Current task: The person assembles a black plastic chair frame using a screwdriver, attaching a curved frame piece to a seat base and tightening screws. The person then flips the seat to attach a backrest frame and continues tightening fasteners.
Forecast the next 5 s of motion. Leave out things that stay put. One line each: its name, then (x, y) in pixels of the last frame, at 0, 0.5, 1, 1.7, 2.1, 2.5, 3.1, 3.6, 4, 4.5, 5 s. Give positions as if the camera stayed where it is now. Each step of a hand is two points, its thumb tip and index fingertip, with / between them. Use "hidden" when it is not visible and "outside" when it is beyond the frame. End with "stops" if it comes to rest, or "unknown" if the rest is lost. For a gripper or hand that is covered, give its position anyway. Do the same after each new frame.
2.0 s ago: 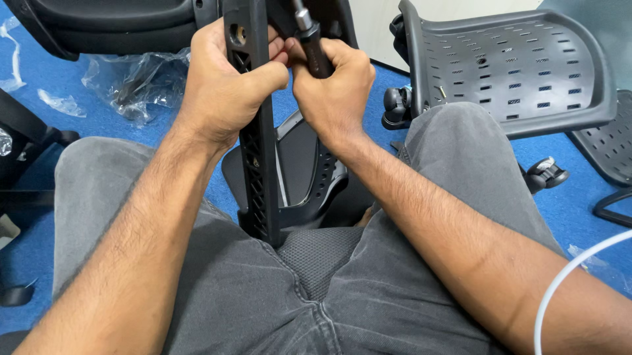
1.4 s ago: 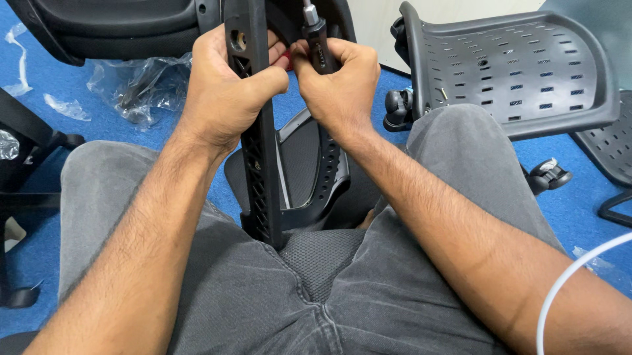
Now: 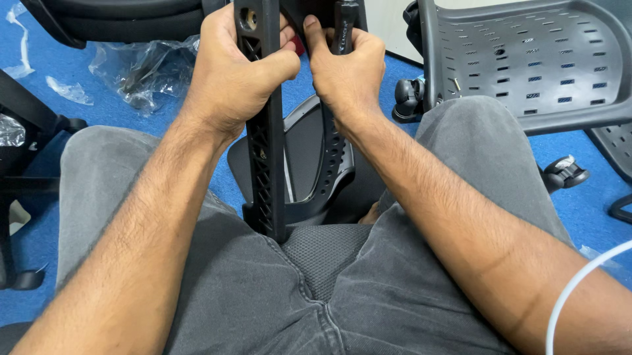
black-handled screwdriver: (345, 24) (347, 24) (338, 29) (348, 32) (331, 35) (333, 33) (333, 34) (314, 32) (336, 23) (334, 28) (339, 27)
right hand: (310, 24)/(311, 58) (309, 25)/(309, 49) (306, 26)/(310, 58) (303, 31)/(302, 50) (301, 29)/(308, 38) (300, 29)/(298, 46) (302, 37)/(302, 43) (296, 41)/(311, 49) (305, 31)/(306, 47) (304, 35)/(306, 39) (301, 34)/(299, 45)

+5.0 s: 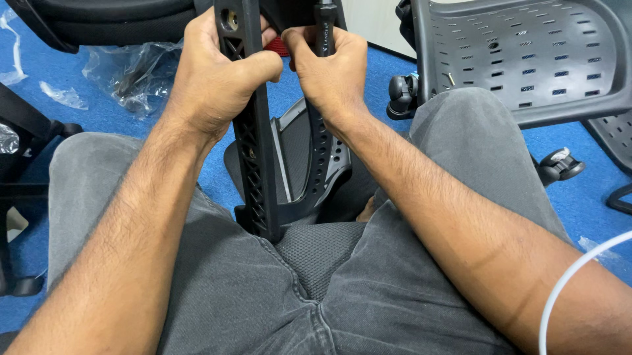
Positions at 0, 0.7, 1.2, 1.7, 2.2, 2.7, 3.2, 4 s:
black plastic armrest frame with lattice bar: (276, 108) (276, 109) (270, 111) (257, 110) (249, 105) (248, 104) (195, 76) (161, 45)
black-handled screwdriver: (325, 24) (317, 26) (323, 28) (318, 33) (309, 37) (328, 24) outside outside
left hand: (276, 62)/(264, 50) (280, 68)/(266, 51) (266, 65)/(253, 54) (242, 60)/(239, 45) (217, 65)/(217, 43) (229, 54)/(213, 8) outside unknown
right hand: (286, 32)/(285, 44) (292, 32)/(297, 43) (284, 41)/(293, 61) (296, 40)/(303, 53) (308, 63)/(312, 56) (337, 32)/(326, 50) outside outside

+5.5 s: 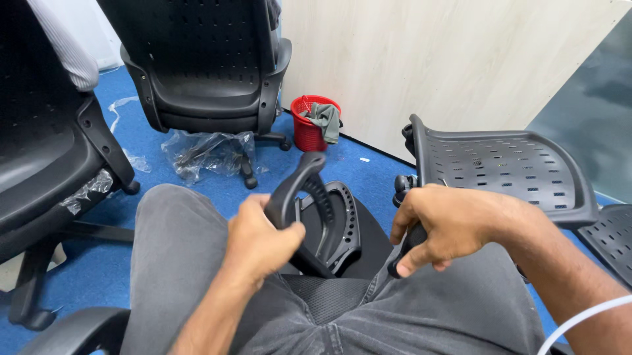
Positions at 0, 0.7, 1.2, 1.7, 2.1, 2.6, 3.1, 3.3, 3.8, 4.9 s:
black plastic armrest frame with lattice bar: (299, 212) (299, 214) (297, 222) (286, 225) (288, 220) stops
black-handled screwdriver: (409, 248) (351, 195) (328, 201) (318, 197) (314, 195) (308, 197) (308, 197) (308, 197) (311, 199) (317, 197)
left hand: (296, 222)/(279, 201) (285, 187)/(276, 187) (280, 202)/(274, 201) (269, 198)/(268, 196) (266, 198)/(266, 197) (267, 199)/(268, 197) (267, 199)/(267, 198) (267, 199)/(267, 197) (267, 200)/(268, 200) (272, 198)/(272, 199)
right hand: (401, 273)/(400, 242) (354, 188)/(361, 192) (332, 198)/(338, 198) (322, 196)/(325, 191) (318, 195)/(319, 193) (315, 196)/(315, 195) (316, 195)/(316, 195) (316, 196)/(316, 195) (316, 206)/(311, 194) (329, 201)/(331, 194)

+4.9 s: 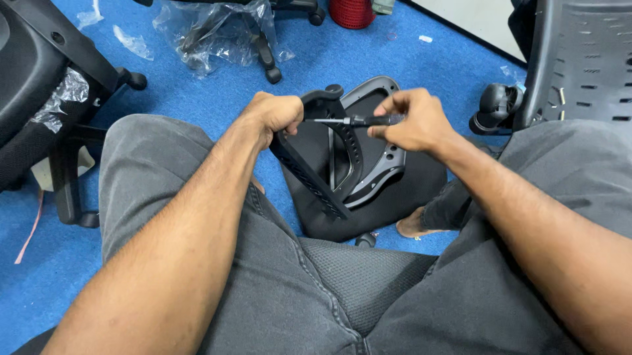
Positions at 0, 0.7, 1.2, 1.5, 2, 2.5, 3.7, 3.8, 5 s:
black plastic armrest frame with lattice bar: (318, 150) (307, 156) (308, 156) (306, 157) (308, 158) (313, 159) (312, 158) (315, 155) (317, 155)
black-handled screwdriver: (357, 121) (354, 116) (357, 117) (352, 134) (353, 139) (359, 142) (355, 125) (356, 122) (353, 133)
right hand: (375, 128)/(380, 117) (367, 127)/(372, 108) (373, 127)/(380, 112) (364, 138)/(372, 143) (359, 128)/(370, 157) (368, 126)/(375, 146) (366, 131)/(371, 123) (367, 132)/(372, 119) (352, 129)/(361, 146)

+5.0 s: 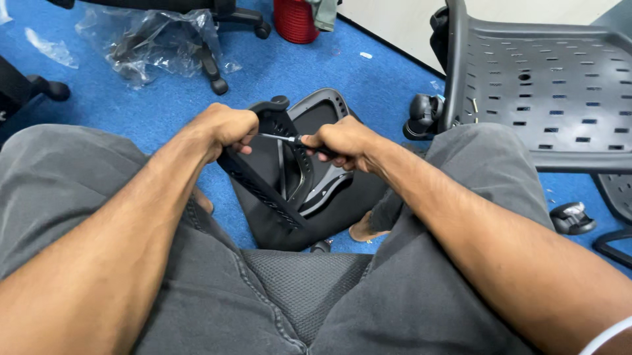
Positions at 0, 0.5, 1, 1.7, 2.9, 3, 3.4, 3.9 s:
black-handled screwdriver: (304, 143) (307, 142) (305, 142) (308, 136) (315, 133) (316, 139) (316, 135) (311, 136)
left hand: (248, 134)/(247, 137) (247, 139)/(252, 141) (249, 143)/(251, 144) (254, 142)/(254, 144) (260, 141)/(257, 145) (258, 144)/(256, 151) (256, 146)/(253, 148) (259, 139)/(260, 145)
right hand: (302, 139)/(313, 155) (305, 139)/(315, 155) (306, 154)/(321, 151) (314, 141)/(316, 131) (325, 140)/(329, 128) (324, 143)/(330, 145) (322, 145)/(326, 134) (316, 146)/(326, 131)

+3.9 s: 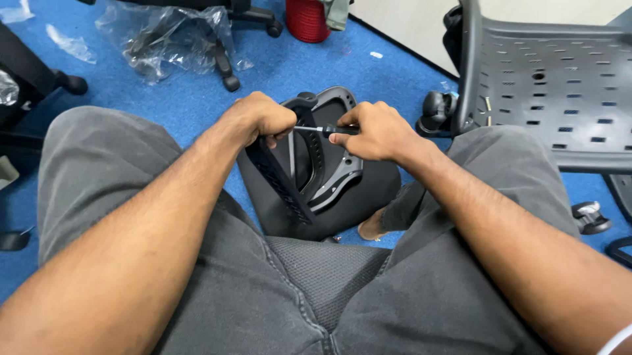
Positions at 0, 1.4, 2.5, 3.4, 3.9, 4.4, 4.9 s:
black plastic armrest frame with lattice bar: (286, 158) (290, 149) (292, 151) (229, 97) (264, 125) (283, 124) (273, 120)
black-handled screwdriver: (329, 130) (329, 120) (328, 130) (357, 183) (416, 141) (500, 83) (379, 234)
left hand: (277, 131)/(278, 137) (283, 94)/(285, 100) (292, 103)/(289, 112) (242, 80)/(217, 59) (280, 79)/(254, 70) (305, 87)/(279, 73) (292, 85)/(278, 83)
right hand: (333, 139)/(343, 125) (341, 132)/(344, 118) (334, 143)/(341, 140) (348, 172)/(349, 175) unknown

